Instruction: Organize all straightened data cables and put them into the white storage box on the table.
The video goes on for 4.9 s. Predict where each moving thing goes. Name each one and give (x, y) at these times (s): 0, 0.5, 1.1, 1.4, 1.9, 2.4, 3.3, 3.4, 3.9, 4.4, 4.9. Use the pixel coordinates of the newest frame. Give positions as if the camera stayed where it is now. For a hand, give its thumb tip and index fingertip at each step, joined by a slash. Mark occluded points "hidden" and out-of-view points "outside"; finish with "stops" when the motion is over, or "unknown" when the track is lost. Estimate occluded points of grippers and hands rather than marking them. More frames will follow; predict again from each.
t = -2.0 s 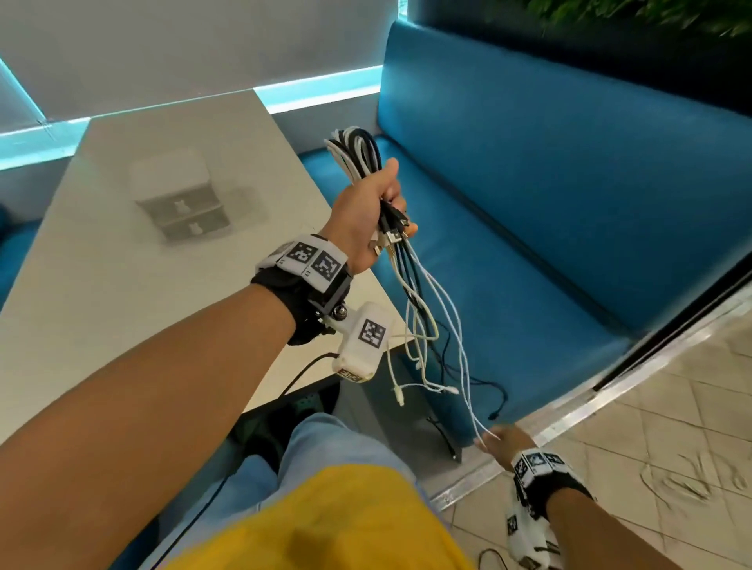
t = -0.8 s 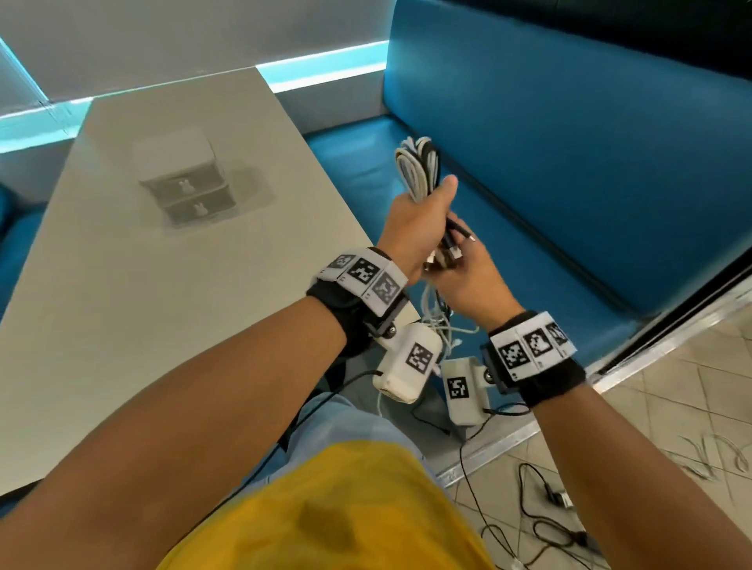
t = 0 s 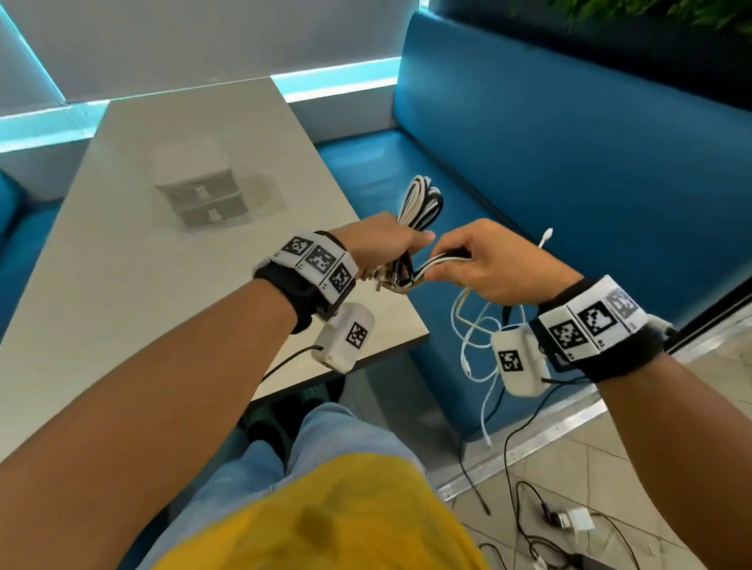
bundle of black and white data cables: (409, 235) (373, 225) (356, 244) (345, 246) (335, 239) (317, 235) (341, 246) (345, 248) (338, 240) (314, 236) (247, 218)
left hand: (444, 235)/(418, 251) (403, 225)/(396, 250) (391, 238)/(383, 271) (376, 277)/(381, 274) (368, 260)/(351, 266) (365, 268)/(337, 263) (376, 280)/(372, 279) (363, 278)/(360, 288) (374, 225)/(381, 222) (352, 247)/(345, 249) (264, 186)/(257, 208)
right hand: (423, 271)/(436, 279) (404, 247)/(406, 252) (366, 247)/(394, 209) (340, 249)/(371, 202) (357, 249)/(373, 231) (312, 206)/(337, 207) (309, 208)/(322, 210) (315, 210)/(329, 213) (314, 158)/(325, 196) (271, 177)/(285, 184) (296, 286)/(293, 277)

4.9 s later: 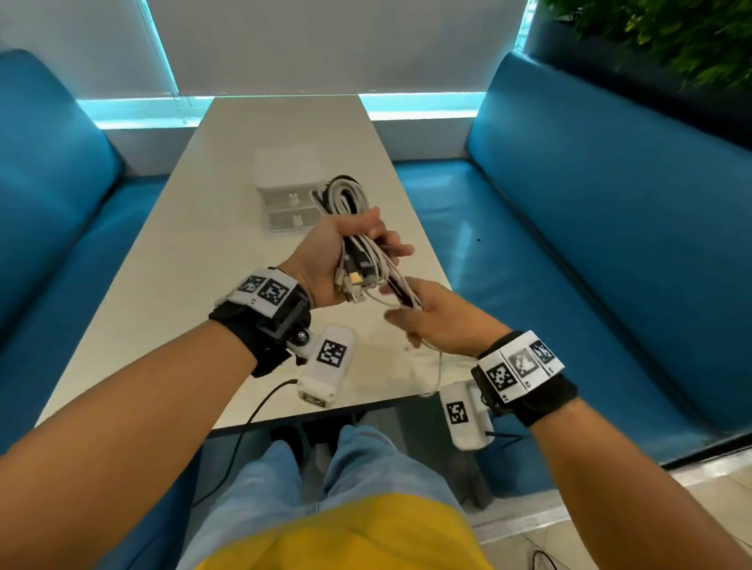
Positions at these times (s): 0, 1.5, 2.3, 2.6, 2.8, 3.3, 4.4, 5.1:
bundle of black and white data cables: (356, 241) (348, 217) (337, 219) (340, 241) (345, 251) (334, 249) (352, 256) (361, 280)
left hand: (380, 215)/(371, 235) (375, 204)/(365, 219) (356, 213)/(350, 226) (375, 215)/(362, 252) (389, 241)/(375, 272) (366, 300)/(354, 284) (390, 274)/(377, 268) (386, 305)/(390, 304)
right hand: (384, 312)/(382, 302) (347, 272)/(369, 264) (358, 270)/(375, 273) (349, 278)/(360, 263) (355, 270)/(363, 259) (350, 266)/(351, 247) (372, 214)/(356, 235) (344, 216)/(325, 205)

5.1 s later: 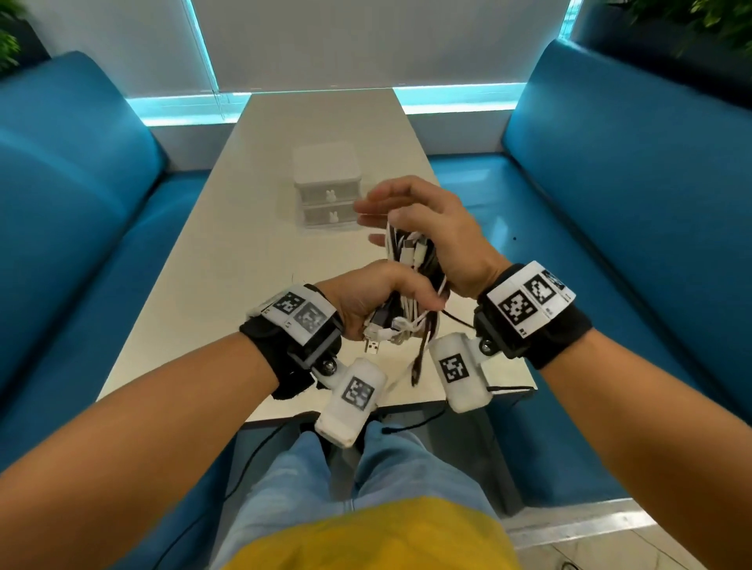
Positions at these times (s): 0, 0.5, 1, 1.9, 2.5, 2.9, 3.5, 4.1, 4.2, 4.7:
bundle of black and white data cables: (408, 282) (406, 305) (412, 312) (364, 265) (346, 267) (342, 263) (350, 263) (359, 281) (361, 283) (366, 287)
left hand: (432, 309)/(437, 308) (435, 338)/(445, 331) (452, 337)/(458, 328) (401, 277)/(406, 275) (379, 256)/(372, 255) (373, 251)/(365, 261) (376, 243)/(359, 260) (391, 235)/(379, 299) (391, 247)/(384, 298) (396, 265)/(400, 298)
right hand: (392, 216)/(372, 205) (370, 223)/(397, 265) (377, 267)/(382, 246) (358, 305)/(370, 238) (370, 306)/(356, 322) (360, 311)/(359, 327) (378, 317)/(389, 325) (380, 290)/(391, 294) (383, 293)/(392, 300) (389, 293)/(388, 296)

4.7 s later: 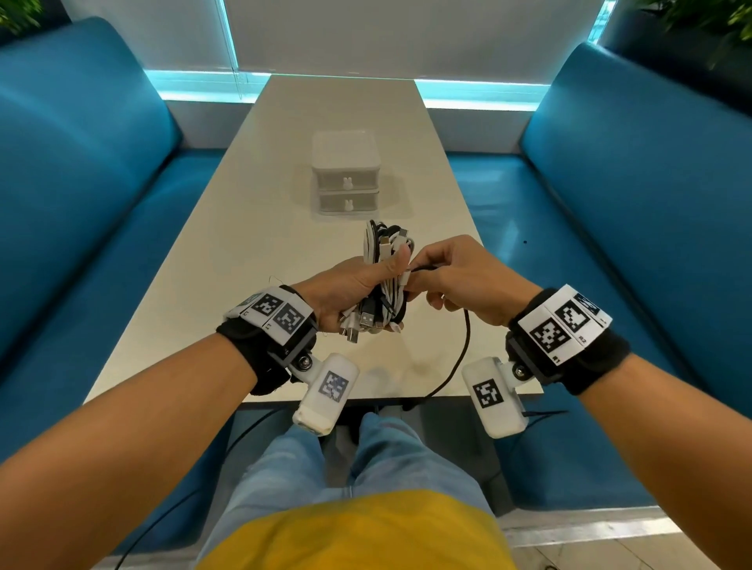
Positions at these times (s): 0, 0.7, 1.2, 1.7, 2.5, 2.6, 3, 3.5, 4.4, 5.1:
bundle of black and white data cables: (384, 276) (383, 287) (394, 269) (396, 242) (335, 226) (331, 227) (328, 233) (325, 237) (306, 201) (326, 167)
clear lower drawer of the storage box: (348, 202) (348, 202) (348, 202) (348, 202) (348, 202) (348, 202) (348, 202) (348, 202) hidden (339, 183)
left hand: (421, 255)/(416, 290) (409, 315)/(412, 298) (429, 294)/(429, 281) (419, 258)/(431, 241) (364, 200)/(370, 217) (353, 194)/(364, 216) (347, 203)/(351, 222) (348, 219)/(348, 233) (335, 193)/(331, 201) (330, 177)/(316, 169)
right hand: (406, 284)/(405, 287) (405, 277)/(404, 291) (414, 192)/(379, 191) (420, 175)/(383, 187) (381, 259)/(371, 242) (389, 265)/(371, 238) (374, 266)/(367, 271) (367, 261)/(363, 256) (333, 205)/(316, 211) (339, 208)/(349, 215)

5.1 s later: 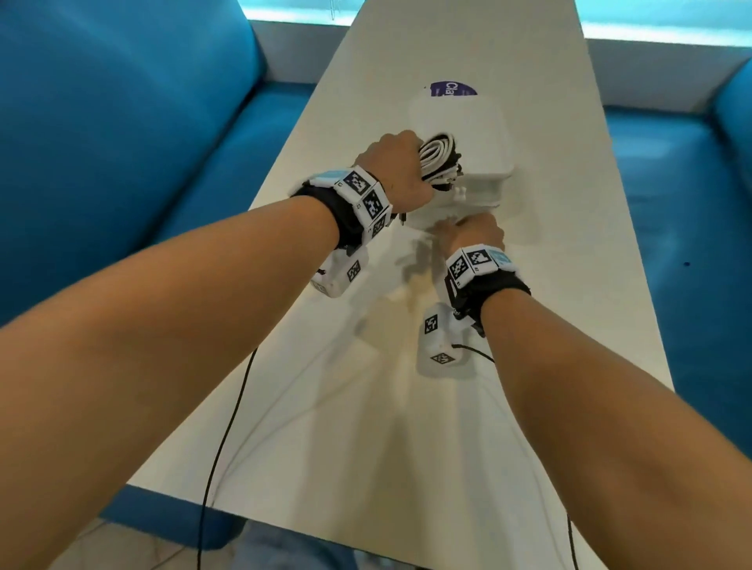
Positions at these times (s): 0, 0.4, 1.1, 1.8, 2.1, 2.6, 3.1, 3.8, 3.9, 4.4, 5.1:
bundle of black and white data cables: (432, 167) (412, 193) (396, 261) (450, 382) (443, 399) (444, 350) (419, 337) (433, 340) (433, 340) (438, 366) (447, 375)
clear lower drawer of the storage box: (452, 215) (428, 294) (413, 409) (422, 567) stops
white storage box: (462, 150) (462, 150) (462, 150) (462, 150) (462, 150) (462, 150) (454, 225) (452, 221) stops
left hand: (436, 185)/(416, 167) (424, 209)/(409, 201) (406, 279)/(391, 274) (433, 350)/(474, 260) (444, 354)/(508, 285) (405, 354)/(456, 246) (401, 365)/(441, 259) (433, 347)/(449, 257) (428, 344)/(448, 258) (433, 333)/(449, 255) (461, 342)/(451, 254)
right hand: (440, 222)/(451, 231) (448, 302)/(468, 323) (446, 390)/(458, 404) (393, 430)/(408, 364) (421, 408)/(425, 401) (456, 377)/(463, 350) (456, 350)/(451, 319) (443, 356)/(464, 332) (423, 366)/(466, 325) (447, 371)/(458, 374) (464, 392)/(462, 379)

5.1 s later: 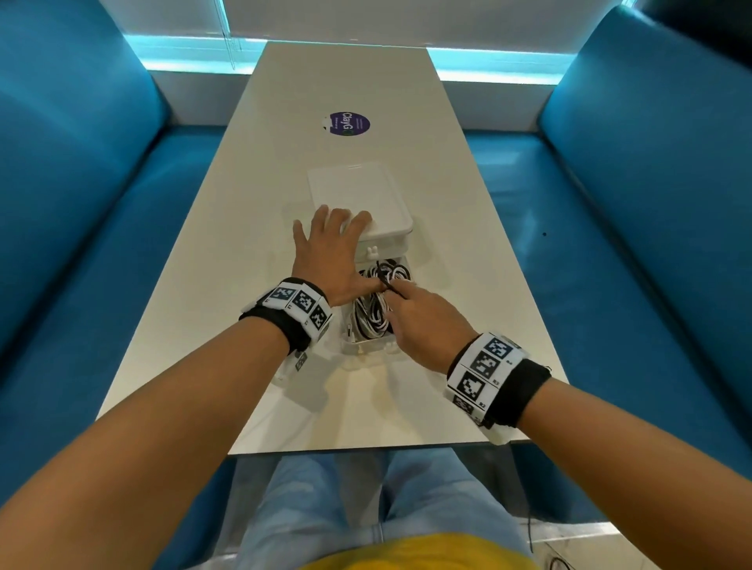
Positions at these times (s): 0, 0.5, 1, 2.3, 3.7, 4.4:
bundle of black and white data cables: (376, 301) (374, 301) (371, 295) (369, 289) (356, 270) hidden
clear lower drawer of the storage box: (377, 315) (377, 315) (376, 310) (368, 291) (364, 262) (370, 210)
white storage box: (362, 210) (362, 209) (364, 208) (368, 209) (368, 210) (367, 194)
left hand: (384, 283)/(365, 220) (373, 283)/(364, 212) (370, 272)/(365, 214) (355, 270)/(362, 217) (364, 287)/(362, 221) (335, 257)/(343, 203)
right hand: (391, 314)/(389, 309) (375, 320)/(381, 289) (350, 329)/(373, 270) (357, 337)/(368, 290) (379, 296)/(377, 285) (379, 237)/(385, 200)

